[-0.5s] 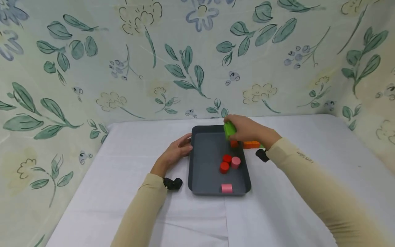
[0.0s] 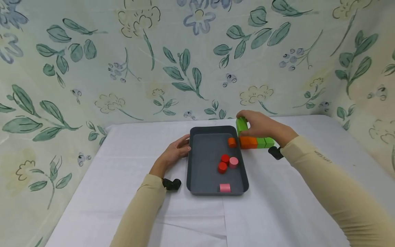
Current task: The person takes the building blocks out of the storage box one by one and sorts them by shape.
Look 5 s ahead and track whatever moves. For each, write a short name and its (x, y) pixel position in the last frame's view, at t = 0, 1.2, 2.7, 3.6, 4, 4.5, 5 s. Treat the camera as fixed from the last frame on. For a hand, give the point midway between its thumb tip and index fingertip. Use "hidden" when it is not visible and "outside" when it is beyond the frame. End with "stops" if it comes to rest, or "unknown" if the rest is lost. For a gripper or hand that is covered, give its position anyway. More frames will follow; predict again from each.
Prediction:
green rectangular block: (242, 126) (279, 139) hidden (277, 137) stops
red cylinder block: (225, 159) (225, 159) (225, 159) (224, 159) (225, 149) (253, 153) (248, 154)
right hand: (243, 126) (282, 139) (242, 136) (225, 161) (228, 153) (255, 155) (249, 156)

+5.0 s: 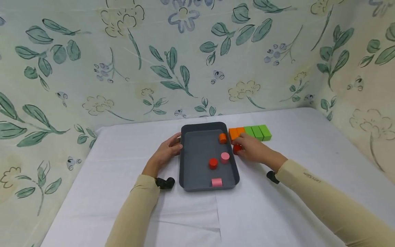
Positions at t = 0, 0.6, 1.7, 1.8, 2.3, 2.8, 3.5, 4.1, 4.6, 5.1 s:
red cylinder block: (213, 163) (213, 163) (249, 146) (247, 148) stops
pink cylinder block: (225, 158) (225, 158) (225, 158) (225, 158) (225, 158) (225, 158) (222, 157) (237, 148) (261, 149) (256, 149)
right hand: (239, 151) (220, 162) (248, 147) (247, 148) (241, 143) (224, 142) (224, 158) (237, 151) (262, 151) (256, 151)

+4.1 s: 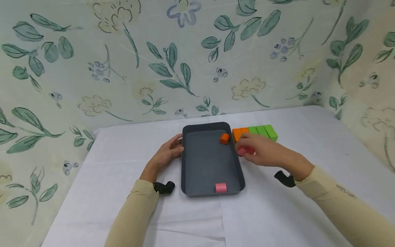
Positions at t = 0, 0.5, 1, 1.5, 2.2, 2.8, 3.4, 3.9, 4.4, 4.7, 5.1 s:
pink cylinder block: (243, 151) (268, 152) (261, 151) (258, 150) stops
pink cylinder block: (221, 187) (221, 187) (221, 187) (221, 187) (221, 187) (217, 186) (274, 149) (270, 150) stops
right hand: (242, 155) (268, 153) (262, 153) (259, 152) (240, 170) (217, 187) (274, 151) (272, 151) (268, 145) (241, 142) (228, 143)

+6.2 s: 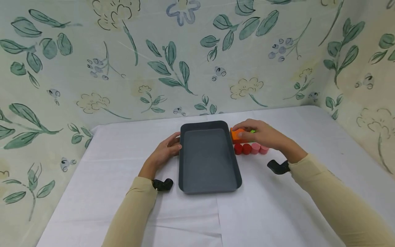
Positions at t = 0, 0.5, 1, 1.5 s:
orange cylinder block: (238, 133) (290, 139) (277, 148) (275, 147)
right hand: (240, 132) (289, 139) (279, 149) (276, 148)

